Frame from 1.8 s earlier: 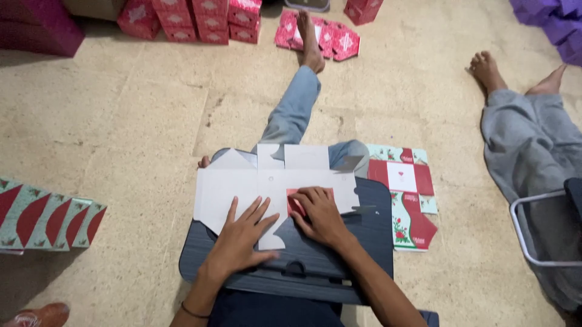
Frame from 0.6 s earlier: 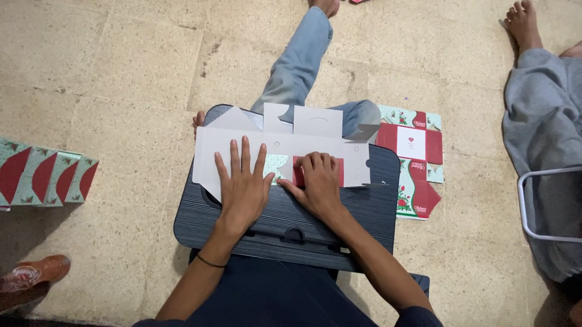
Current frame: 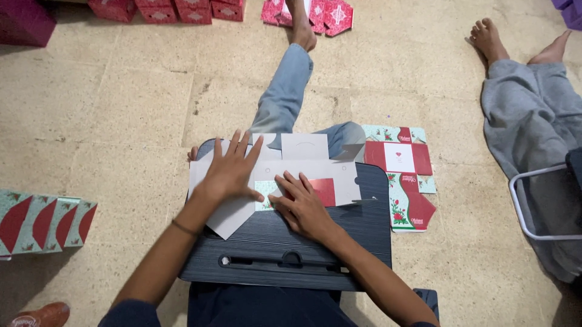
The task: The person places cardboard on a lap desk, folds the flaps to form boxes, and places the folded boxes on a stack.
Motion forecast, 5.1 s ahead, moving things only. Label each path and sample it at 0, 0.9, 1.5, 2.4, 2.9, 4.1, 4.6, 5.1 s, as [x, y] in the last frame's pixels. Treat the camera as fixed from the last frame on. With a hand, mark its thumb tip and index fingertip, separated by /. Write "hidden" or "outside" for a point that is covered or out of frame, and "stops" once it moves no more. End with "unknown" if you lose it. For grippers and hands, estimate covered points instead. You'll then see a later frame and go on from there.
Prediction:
left hand: [265, 204]/[263, 138] [266, 196]/[268, 172] stops

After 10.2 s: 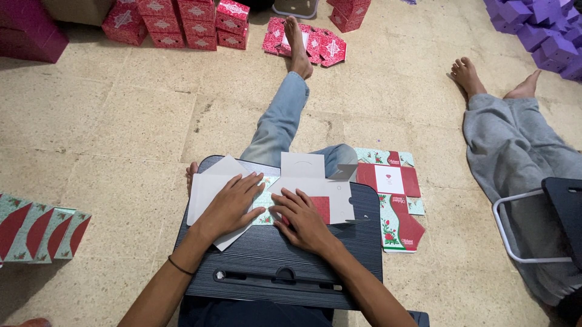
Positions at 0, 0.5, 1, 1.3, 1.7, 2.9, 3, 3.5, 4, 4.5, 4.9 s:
red and mint cardboard box blank with white inside: [271, 200] [271, 200] [268, 204] [262, 210] stops
left hand: [264, 209]/[266, 185] [264, 209]/[263, 191] [260, 199]/[256, 200] [270, 194]/[271, 161] [280, 190]/[288, 183] [276, 228]/[290, 198] stops
right hand: [275, 224]/[269, 209] [275, 223]/[270, 201] [271, 230]/[262, 214] [268, 237]/[252, 220] [268, 237]/[253, 221] [268, 220]/[289, 186] [268, 220]/[291, 186] [270, 218]/[292, 185] [270, 218]/[288, 185] stops

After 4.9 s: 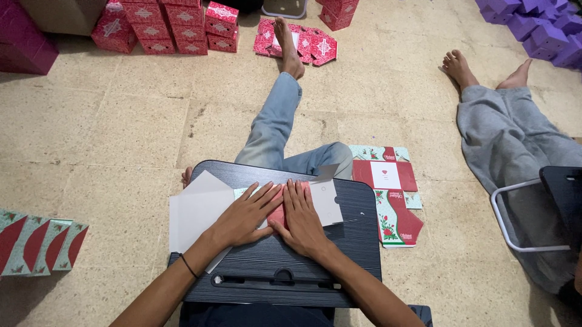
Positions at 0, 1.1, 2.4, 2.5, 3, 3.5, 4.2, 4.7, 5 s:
red and mint cardboard box blank with white inside: [257, 211] [257, 212] [258, 211] [258, 211] [258, 212] [290, 196] [291, 201] stops
left hand: [276, 230]/[287, 200] [276, 229]/[287, 198] [279, 229]/[287, 199] [281, 229]/[287, 199] [284, 228]/[283, 189] [250, 195]/[243, 168] [242, 191]/[234, 163] [254, 199]/[259, 190] [259, 202]/[262, 189]
right hand: [267, 222]/[283, 189] [267, 223]/[283, 189] [269, 216]/[292, 187] [272, 214]/[298, 186] [275, 218]/[279, 188] [313, 206]/[311, 179] [283, 221]/[289, 183] [282, 215]/[280, 192] [282, 213]/[280, 190]

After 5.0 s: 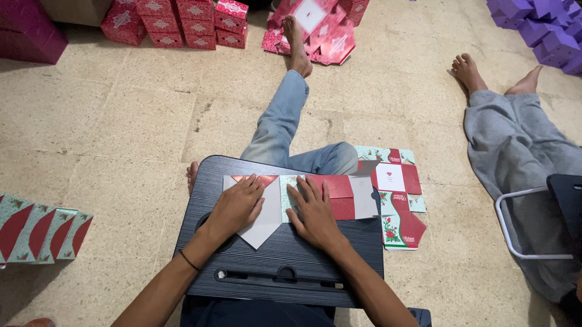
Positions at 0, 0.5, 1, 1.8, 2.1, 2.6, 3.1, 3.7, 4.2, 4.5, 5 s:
red and mint cardboard box blank with white inside: [299, 198] [316, 201] [315, 203] [315, 203] [318, 203] [318, 202] [318, 203] [317, 204] [319, 206] [321, 208] [317, 213]
left hand: [264, 199]/[267, 186] [282, 221]/[283, 193] [257, 183]/[255, 172] [242, 195]/[256, 189] [246, 200]/[256, 193] [247, 217]/[265, 197] [248, 220]/[268, 201] [241, 210]/[263, 187] [248, 205]/[254, 186] [253, 213]/[256, 189] [262, 223]/[256, 193]
right hand: [287, 211]/[286, 187] [285, 209]/[291, 180] [282, 208]/[289, 182] [282, 208]/[289, 182] [282, 208]/[289, 181] [283, 207]/[289, 181] [283, 207]/[290, 181] [283, 208]/[289, 181] [281, 209]/[287, 186] [283, 212]/[275, 190] [281, 217]/[274, 196]

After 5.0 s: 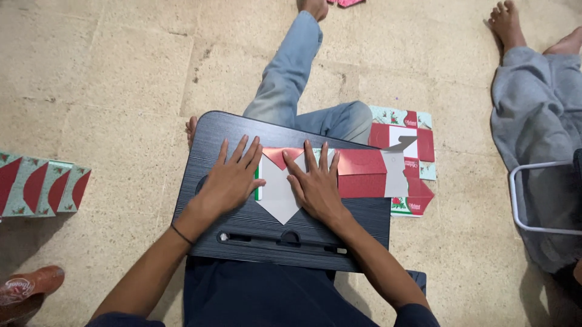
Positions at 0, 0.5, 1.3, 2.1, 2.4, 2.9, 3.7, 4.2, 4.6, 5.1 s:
red and mint cardboard box blank with white inside: [327, 174] [329, 176] [332, 173] [329, 170] [326, 170] [309, 159] [244, 154] [230, 170] [239, 166] [237, 166]
left hand: [269, 181]/[263, 149] [279, 224]/[262, 177] [287, 229]/[283, 184] [276, 190]/[252, 157] [269, 192]/[243, 162] [238, 172]/[235, 179] [273, 208]/[265, 169] [257, 181]/[259, 179] [268, 185]/[268, 184] [277, 191]/[279, 192]
right hand: [289, 176]/[282, 153] [287, 180]/[280, 157] [288, 180]/[278, 166] [286, 201]/[280, 162] [300, 200]/[283, 165] [300, 187]/[281, 175] [338, 182]/[334, 156] [317, 182]/[312, 177] [311, 185]/[313, 179] [301, 192]/[297, 191]

